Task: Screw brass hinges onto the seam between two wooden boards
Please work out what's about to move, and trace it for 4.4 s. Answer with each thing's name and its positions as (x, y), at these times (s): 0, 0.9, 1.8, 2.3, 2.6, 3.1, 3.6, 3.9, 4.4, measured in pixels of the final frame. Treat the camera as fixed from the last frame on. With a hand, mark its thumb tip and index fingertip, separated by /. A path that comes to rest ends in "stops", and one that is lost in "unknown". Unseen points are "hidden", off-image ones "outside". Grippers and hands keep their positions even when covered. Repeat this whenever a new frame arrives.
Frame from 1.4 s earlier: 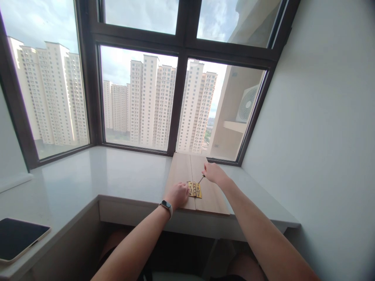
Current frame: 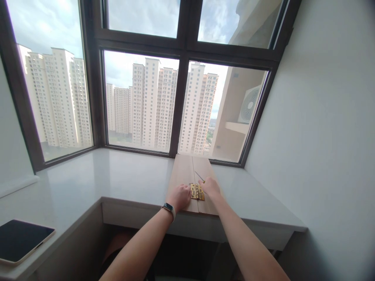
yellow and black screwdriver: (203, 180) (198, 182) (195, 174) (200, 169) (202, 170) (198, 173) stops
right hand: (201, 181)/(204, 185) (200, 187)/(199, 183) (195, 180)/(194, 180) (199, 173)/(198, 171) (202, 165)/(207, 163) (197, 166)/(201, 167) (197, 165)/(202, 167) (193, 166)/(199, 164) (193, 167)/(194, 163)

